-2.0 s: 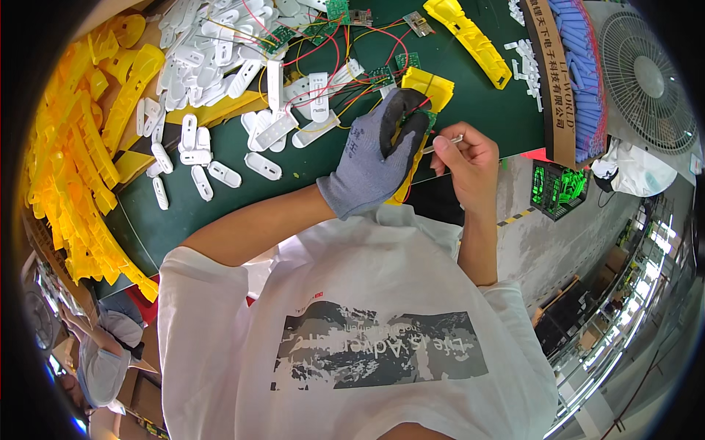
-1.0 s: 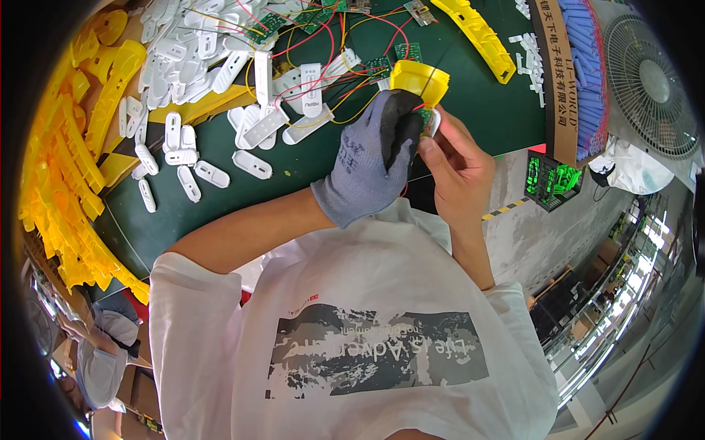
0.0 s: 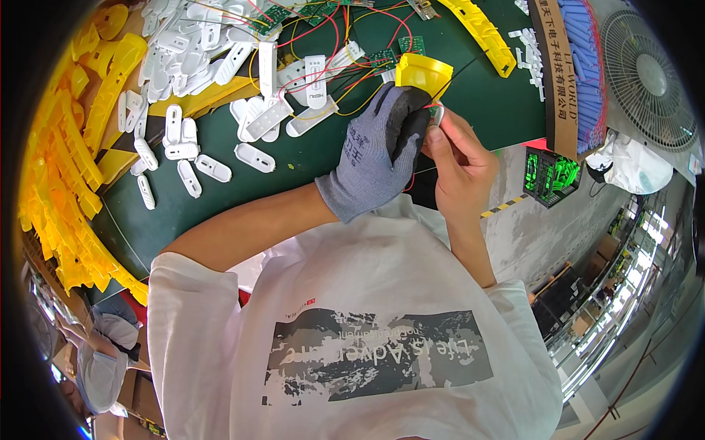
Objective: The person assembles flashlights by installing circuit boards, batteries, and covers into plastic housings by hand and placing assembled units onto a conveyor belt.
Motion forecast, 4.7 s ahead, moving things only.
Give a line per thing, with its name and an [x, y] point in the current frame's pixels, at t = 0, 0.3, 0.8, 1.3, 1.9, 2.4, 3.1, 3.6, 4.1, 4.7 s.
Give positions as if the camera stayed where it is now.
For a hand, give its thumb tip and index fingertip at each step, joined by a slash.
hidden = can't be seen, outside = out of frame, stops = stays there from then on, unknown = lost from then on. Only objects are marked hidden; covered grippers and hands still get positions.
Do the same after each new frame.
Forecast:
yellow flashlight housing: [423, 88] [420, 89] [406, 85] [391, 88] [364, 139] [359, 141] [377, 134] [373, 134] [380, 139] [387, 132]
green circuit board with wires: [433, 113] [430, 119] hidden hidden [340, 115] [335, 144] hidden hidden hidden hidden
white oval switch cover: [438, 114] [433, 119] [421, 114] [398, 72] hidden hidden hidden hidden hidden hidden
blue cylindrical battery: hidden hidden hidden hidden hidden hidden outside outside outside [418, 124]
left hand: [421, 124]/[423, 100] [418, 126]/[420, 105] [411, 123]/[412, 98] [395, 69]/[338, 0] [328, 142]/[298, 79] [326, 184]/[335, 133] [345, 155]/[351, 135] [341, 154]/[347, 138] [349, 152]/[353, 141] [360, 148]/[362, 128]
right hand: [430, 132]/[434, 105] [428, 135]/[434, 107] [423, 127]/[427, 100] [383, 143]/[392, 98] [407, 183]/[392, 137] [393, 157]/[405, 130] [408, 146]/[410, 111] outside outside [406, 136]/[420, 115]

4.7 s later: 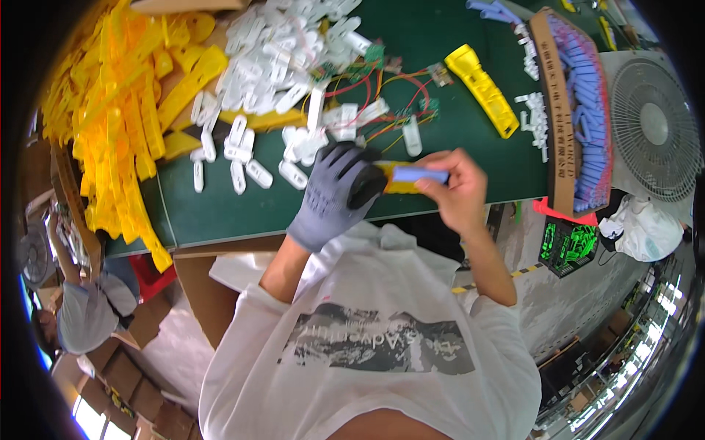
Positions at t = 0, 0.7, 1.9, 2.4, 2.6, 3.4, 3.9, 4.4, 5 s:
yellow flashlight housing: [394, 178] [380, 181] [392, 179] [391, 181] [391, 180] [384, 178] stops
blue cylindrical battery: [420, 175] [387, 182] [399, 180] stops
bunch of small white plastic clips: [528, 53] [528, 53] [528, 53] [528, 53] [528, 53] [528, 53] [497, 45] [503, 98] [502, 77]
left hand: [372, 189]/[374, 172] [362, 199]/[367, 175] [369, 190]/[375, 171] [370, 191]/[375, 171] [370, 192]/[375, 172] [495, 42]/[507, 21] [489, 22]/[490, 15] [492, 76]/[507, 79] [329, 206]/[340, 175]
right hand: [409, 184]/[423, 168] [394, 192]/[401, 179] [510, 75]/[510, 70] [501, 87]/[504, 85] [499, 99]/[503, 91] [504, 151]/[542, 153] [487, 116]/[526, 112] [482, 108]/[523, 101] [475, 77]/[498, 60]

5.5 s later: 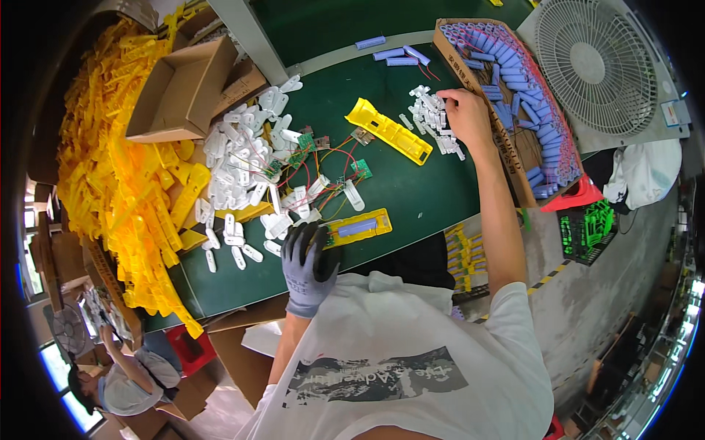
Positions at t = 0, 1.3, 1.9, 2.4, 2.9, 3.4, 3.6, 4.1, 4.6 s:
yellow flashlight housing: [350, 230] [345, 229] [334, 233] [338, 236] [384, 16] outside outside outside hidden
green circuit board with wires: [328, 236] [336, 239] [333, 237] [346, 243] [389, 9] hidden hidden hidden hidden
blue cylindrical battery: [357, 228] [360, 223] [361, 222] [373, 231] [413, 24] hidden hidden hidden hidden
yellow flashlight housing: [188, 195] [188, 195] [188, 195] [188, 195] [188, 195] [188, 195] [188, 195] [162, 200] [382, 301]
left hand: [330, 255]/[323, 229] [341, 255]/[330, 225] [337, 259]/[320, 219] [341, 266]/[330, 226] [335, 264]/[314, 230] [331, 251]/[310, 231] [253, 229]/[232, 207] [172, 210]/[153, 200] [393, 319]/[399, 280]
right hand: [448, 99]/[442, 93] [404, 220]/[402, 217] [395, 222]/[397, 214] [401, 237]/[405, 222] [412, 43]/[432, 44] [355, 3]/[374, 4] [368, 5]/[383, 3] [369, 133]/[373, 122] [365, 176]/[365, 154]

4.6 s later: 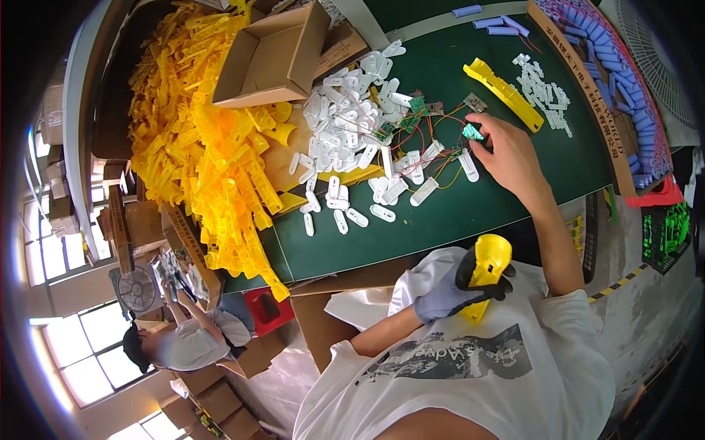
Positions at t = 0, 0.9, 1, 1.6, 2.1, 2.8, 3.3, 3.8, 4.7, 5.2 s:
yellow flashlight housing: [485, 275] [433, 206] [426, 198] [405, 168] [397, 137] [444, 166] [459, 141] [339, 95] [230, 108] [219, 94]
green circuit board with wired LED panel: [468, 165] [473, 162] [481, 151] [518, 112] [619, 165] [541, 140] [575, 180] [497, 133] [426, 45] [369, 45]
left hand: [494, 295]/[503, 255] [428, 211]/[455, 205] [416, 194]/[442, 182] [397, 160]/[411, 159] [375, 145]/[389, 122] [466, 163]/[453, 113] [430, 179]/[436, 99] [293, 153]/[318, 56] [209, 139]/[214, 66] [213, 110]/[237, 66]
right hand: [475, 144]/[473, 121] [473, 167]/[478, 151] [478, 160]/[483, 146] [518, 105]/[520, 93] [592, 154]/[586, 135] [526, 135]/[496, 116] [547, 184]/[490, 140] [481, 179]/[485, 104] [445, 105]/[449, 60] [427, 83]/[456, 63]

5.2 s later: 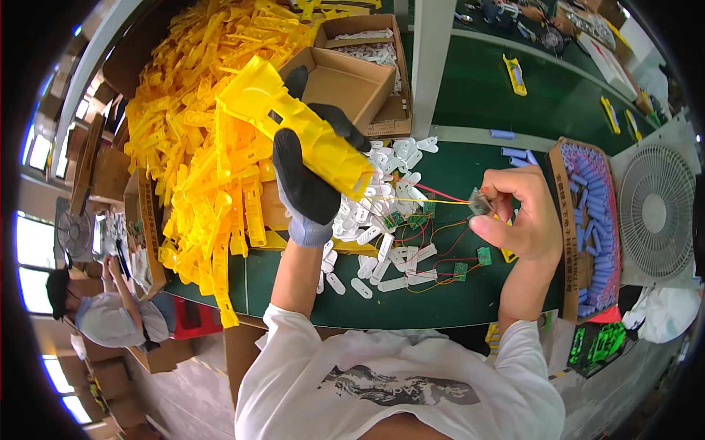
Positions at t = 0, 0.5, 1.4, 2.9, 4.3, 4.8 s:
yellow flashlight housing: [295, 129] [373, 211] [396, 165] [424, 297] [468, 310] [471, 306]
green circuit board with wired LED panel: [476, 202] [447, 215] [448, 169] [463, 315] [479, 312] [481, 308]
left hand: [280, 140]/[317, 102] [422, 233]/[425, 189] [435, 175]/[424, 158] [428, 319]/[434, 289] [459, 316]/[469, 297] [467, 298]/[477, 294]
right hand: [477, 227]/[497, 212] [432, 215]/[481, 226] [465, 193]/[461, 170] [466, 323]/[467, 315] [483, 316]/[489, 305] [485, 312]/[492, 303]

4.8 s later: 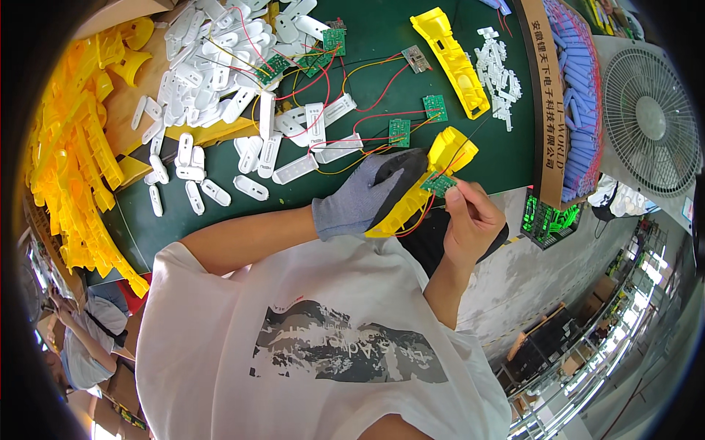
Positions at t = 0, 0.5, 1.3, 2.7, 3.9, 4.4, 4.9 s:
yellow flashlight housing: [424, 184] [409, 180] [404, 184] [439, 232] [413, 197] stops
green circuit board with wired LED panel: [438, 185] [424, 167] [417, 170] [430, 247] [419, 190] stops
white oval switch cover: hidden hidden hidden hidden [485, 190] [438, 217] [430, 215]
left hand: [417, 173]/[429, 165] [410, 172]/[414, 164] [405, 172]/[418, 156] [421, 258]/[446, 227] [415, 190]/[419, 125] [410, 196]/[426, 171] [414, 199]/[423, 178]
right hand: [444, 190]/[454, 177] [434, 173]/[439, 170] [429, 178]/[423, 187] [376, 111]/[371, 96] [498, 187]/[502, 172] [437, 212]/[439, 202] [420, 217]/[436, 201]

